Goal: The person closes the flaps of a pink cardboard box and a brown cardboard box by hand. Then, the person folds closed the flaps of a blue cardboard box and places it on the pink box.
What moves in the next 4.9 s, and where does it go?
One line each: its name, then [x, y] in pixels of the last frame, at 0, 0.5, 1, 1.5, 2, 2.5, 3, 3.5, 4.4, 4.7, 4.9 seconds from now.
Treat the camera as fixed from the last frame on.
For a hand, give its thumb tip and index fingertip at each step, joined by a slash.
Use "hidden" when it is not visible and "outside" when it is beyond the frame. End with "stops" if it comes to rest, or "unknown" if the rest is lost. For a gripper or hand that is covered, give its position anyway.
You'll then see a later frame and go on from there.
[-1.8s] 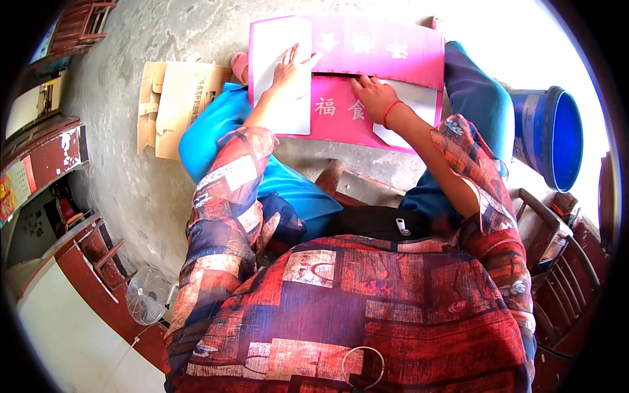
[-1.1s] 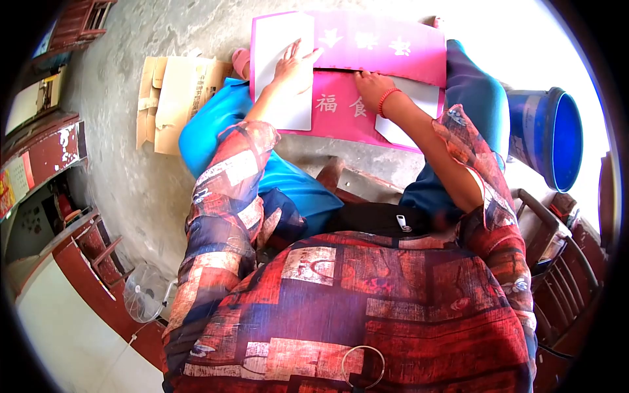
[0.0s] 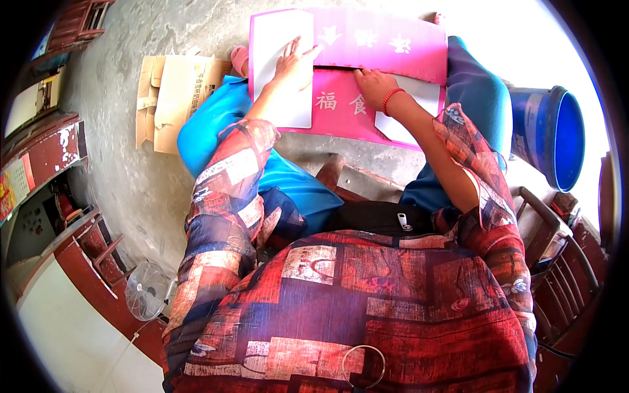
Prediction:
pink cardboard box: [347, 75] [346, 74] [344, 74] [344, 73] [342, 71] [341, 71] [342, 73] [331, 71] [329, 68] [330, 71] [331, 75]
left hand: [307, 63]/[319, 45] [303, 65]/[308, 39] [293, 89]/[293, 51] [279, 93]/[284, 51] [287, 83]/[292, 47] [281, 87]/[276, 45] [303, 111]/[292, 61] [252, 69]/[250, 58] [242, 71]/[243, 73] [242, 80]/[243, 74] [250, 80]/[247, 76]
right hand: [367, 86]/[361, 75] [366, 85]/[359, 75] [362, 89]/[356, 72] [345, 92]/[332, 70] [337, 86]/[332, 68] [335, 79]/[334, 72] [314, 83]/[314, 71] [288, 86]/[287, 72] [259, 98]/[253, 89] [270, 111]/[258, 107] [272, 116]/[261, 109]

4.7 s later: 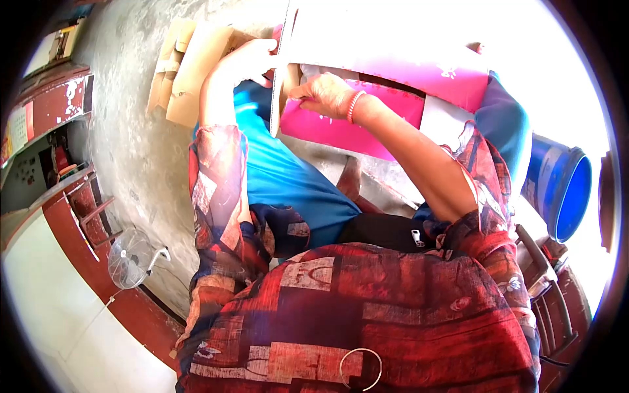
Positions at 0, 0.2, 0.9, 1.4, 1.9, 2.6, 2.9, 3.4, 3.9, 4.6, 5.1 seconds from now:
pink cardboard box: [378, 79] [379, 82] [386, 93] [388, 102] [382, 100] [383, 95] [385, 96] [386, 96] [391, 79] [390, 71] [382, 69]
left hand: [284, 64]/[285, 58] [293, 67]/[289, 61] [296, 77]/[289, 90] [337, 79]/[330, 88] [357, 98]/[338, 89] [334, 92]/[330, 89] [326, 66]/[322, 54] [312, 67]/[306, 68] [321, 38]/[310, 38] [329, 63]/[300, 43] [342, 61]/[328, 41]
right hand: [306, 104]/[293, 96] [307, 110]/[296, 99] [319, 133]/[313, 131] [332, 158]/[326, 148] [335, 140]/[320, 119] [386, 170]/[384, 164] [428, 131]/[426, 119] [462, 130]/[479, 125] [463, 115]/[470, 115] [451, 123]/[468, 105] [449, 94]/[455, 74]

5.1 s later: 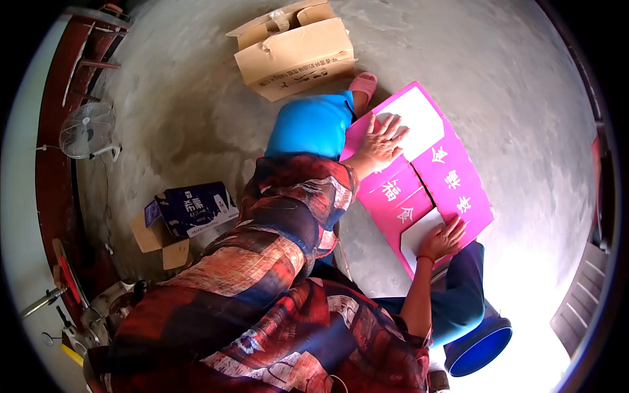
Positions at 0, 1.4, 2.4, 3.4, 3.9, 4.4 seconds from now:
left hand: [402, 150]/[407, 129] [402, 170]/[403, 159] [293, 59]/[289, 50] [280, 94]/[279, 93] [302, 46]/[304, 42] [294, 53]/[288, 50]
right hand: [445, 225]/[459, 216] [411, 219]/[423, 204] [411, 222]/[423, 205] [412, 222]/[425, 207] stops

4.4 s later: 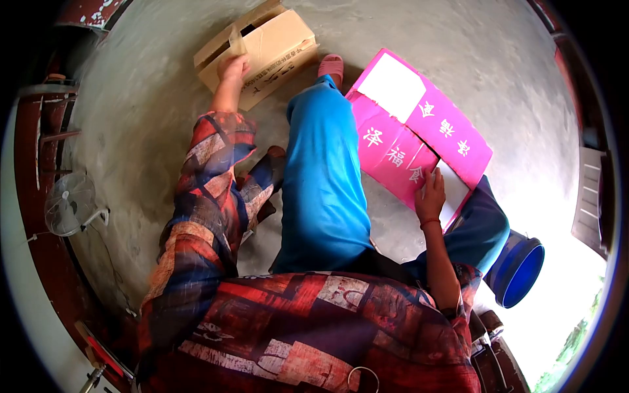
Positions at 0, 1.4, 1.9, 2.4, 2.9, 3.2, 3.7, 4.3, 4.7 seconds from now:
brown cardboard box: [258, 53] [257, 59] [257, 58] [258, 56] [283, 66] stops
left hand: [248, 55]/[241, 54] [249, 98]/[232, 81] [256, 77]/[240, 43] [249, 73]/[248, 50] [275, 135]/[272, 118] [273, 182]/[271, 168] [249, 143]/[253, 141] [371, 116]/[373, 94] [373, 153]/[378, 133]
right hand: [421, 189]/[428, 170] [420, 189]/[427, 170] [420, 188]/[426, 169] [421, 187]/[426, 167] [423, 189]/[428, 171] [418, 185]/[421, 172] [438, 190]/[454, 180] [444, 201]/[450, 206] [448, 183]/[456, 182]

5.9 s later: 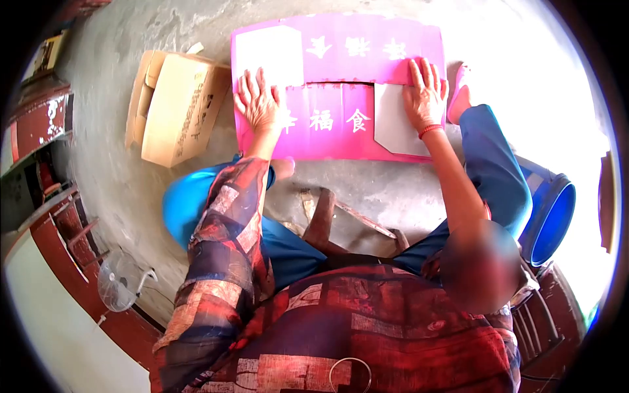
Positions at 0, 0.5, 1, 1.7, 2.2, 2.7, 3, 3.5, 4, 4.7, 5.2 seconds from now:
pink cardboard box: [339, 86] [336, 87] [336, 86] [342, 86] [341, 84] [343, 81] [348, 77] [342, 69] stops
left hand: [278, 87]/[260, 69] [277, 86]/[260, 68] [277, 84]/[259, 67] [280, 36]/[252, 27] [270, 63]/[253, 42] [285, 92]/[261, 70] [293, 109]/[276, 82] [315, 146]/[309, 108] [317, 174]/[319, 121] [317, 172]/[326, 128] [317, 174]/[325, 135]

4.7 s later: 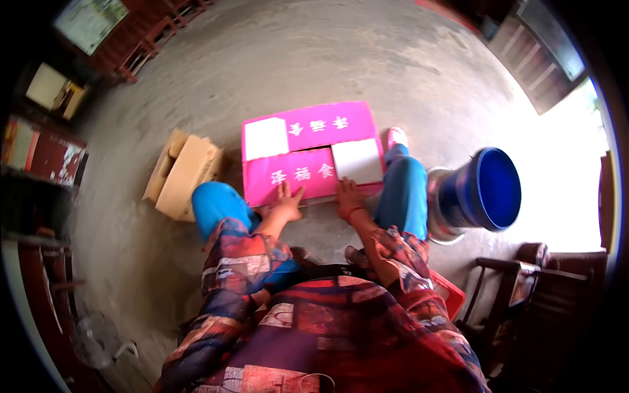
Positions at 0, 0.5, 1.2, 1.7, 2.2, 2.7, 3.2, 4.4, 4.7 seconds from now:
left hand: [299, 217]/[303, 186] [299, 215]/[303, 189] [303, 211]/[305, 190] [306, 207]/[305, 187] [303, 203]/[300, 194] [301, 202]/[300, 180] [303, 204]/[302, 181] [290, 178]/[287, 179] [205, 157]/[205, 154]

